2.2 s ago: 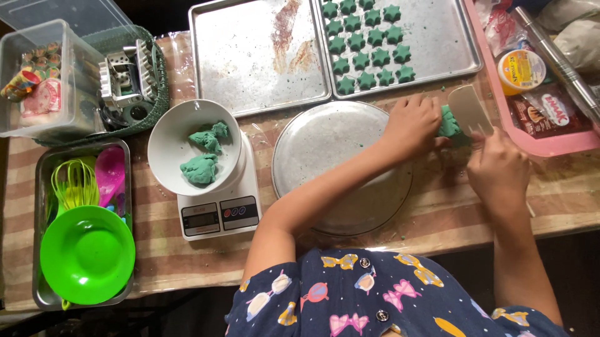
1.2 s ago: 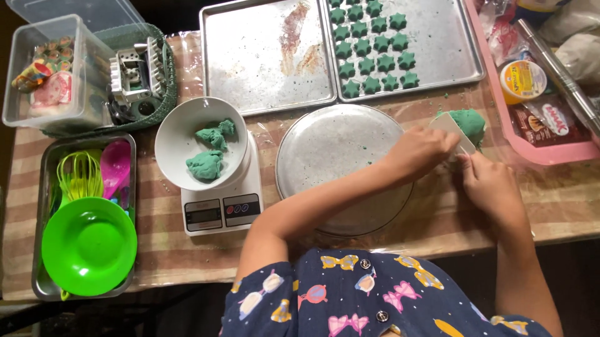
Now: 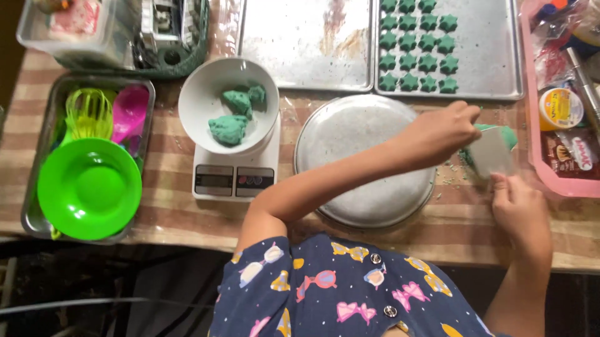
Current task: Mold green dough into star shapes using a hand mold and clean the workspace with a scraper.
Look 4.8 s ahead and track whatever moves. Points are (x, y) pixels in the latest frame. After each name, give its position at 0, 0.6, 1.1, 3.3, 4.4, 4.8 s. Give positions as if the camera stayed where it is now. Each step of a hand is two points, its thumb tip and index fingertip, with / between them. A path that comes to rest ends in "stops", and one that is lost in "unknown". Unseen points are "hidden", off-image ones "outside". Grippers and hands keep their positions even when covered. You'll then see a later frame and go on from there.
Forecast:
white plastic spatula: (497, 173) (571, 145) hidden outside outside outside
small portion of green dough: (232, 118) (232, 118) (242, 111) (243, 105) (409, 102) (417, 103)
left hand: (447, 136)/(459, 139) (389, 114)/(392, 115) (262, 102)/(256, 74) (251, 103)/(240, 107) (385, 46)/(410, 9) (404, 47)/(431, 22)
right hand: (499, 176)/(501, 193) (567, 173)/(571, 160) unknown

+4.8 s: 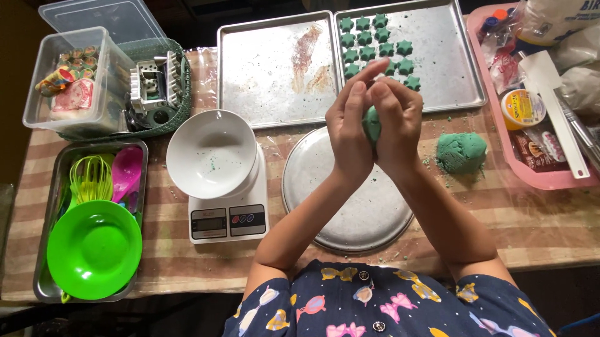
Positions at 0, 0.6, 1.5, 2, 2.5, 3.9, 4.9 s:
small portion of green dough: (372, 124) (383, 123) (387, 133) (385, 129) (365, 131) (358, 154) (386, 165)
left hand: (335, 87)/(356, 63) (365, 108)/(388, 95) (344, 83)/(385, 58) (367, 109)/(395, 113) (346, 94)/(372, 84) (320, 98)/(360, 58) (430, 181)/(418, 151)
right hand: (377, 86)/(369, 111) (406, 107)/(404, 89) (435, 104)/(378, 130) (420, 84)/(410, 79) (346, 160)/(360, 90) (335, 182)/(332, 113) (451, 133)/(404, 80)

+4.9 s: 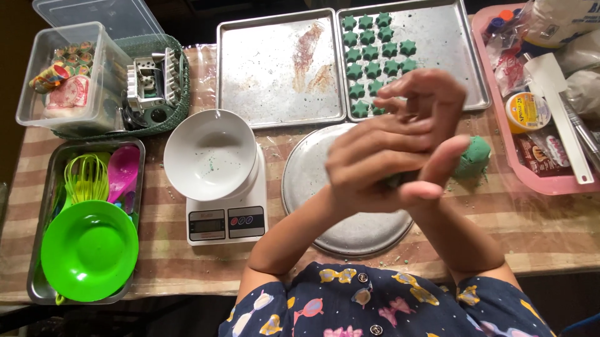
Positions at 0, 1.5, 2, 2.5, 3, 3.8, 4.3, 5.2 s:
small portion of green dough: (394, 175) (380, 176) (365, 173) (401, 153) (362, 132) (399, 141) (374, 150) (396, 156)
left hand: (440, 193)/(427, 160) (413, 175)/(412, 165) (309, 111)/(337, 59) (410, 172)/(437, 103) (406, 125)/(375, 113) (401, 121)/(415, 92) (349, 119)/(370, 51) (441, 158)/(437, 143)
right hand: (464, 144)/(414, 85) (464, 184)/(444, 118) (351, 201)/(333, 142) (438, 146)/(399, 110) (399, 156)/(413, 112) (445, 96)/(403, 122) (387, 159)/(351, 108) (457, 186)/(440, 133)

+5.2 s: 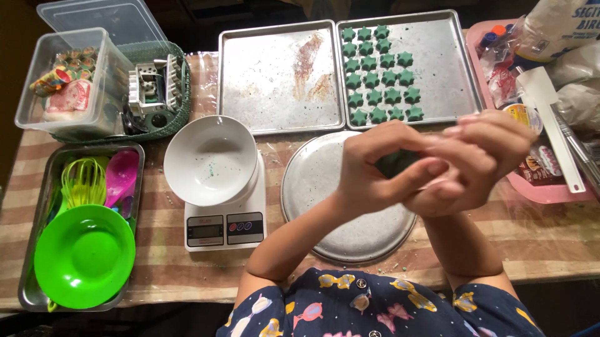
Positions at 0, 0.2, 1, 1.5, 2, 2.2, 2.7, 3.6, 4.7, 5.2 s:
small portion of green dough: (396, 163) (367, 153) (380, 165) (380, 174) (388, 170) (388, 174) (393, 152) (369, 173) (372, 174) (391, 169)
left hand: (439, 165)/(435, 150) (403, 143)/(386, 155) (403, 179)/(416, 122) (429, 194)/(423, 158) (361, 145)/(334, 88) (383, 170)/(341, 87) (408, 168)/(425, 98) (316, 117)/(344, 57) (350, 125)/(361, 130) (378, 124)/(400, 88)
right hand: (456, 192)/(438, 141) (415, 208)/(401, 153) (389, 173)/(386, 151) (455, 197)/(455, 157) (415, 189)/(369, 126) (385, 182)/(357, 155) (411, 166)/(403, 109) (349, 203)/(340, 143) (363, 203)/(364, 124) (402, 163)/(384, 157)

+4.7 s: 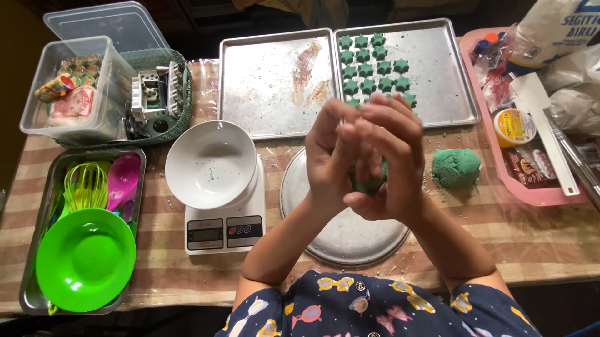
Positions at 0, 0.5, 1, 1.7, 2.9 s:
small portion of green dough: (368, 176) (387, 171) (382, 178) (384, 183) (353, 174)
left hand: (347, 129)/(357, 134) (373, 128)/(395, 94) (414, 176)/(420, 164) (358, 125)/(384, 95) (364, 158)/(362, 140)
right hand: (360, 204)/(361, 128) (397, 166)/(381, 161) (464, 183)/(453, 146) (410, 194)/(363, 166) (379, 201)/(374, 122)

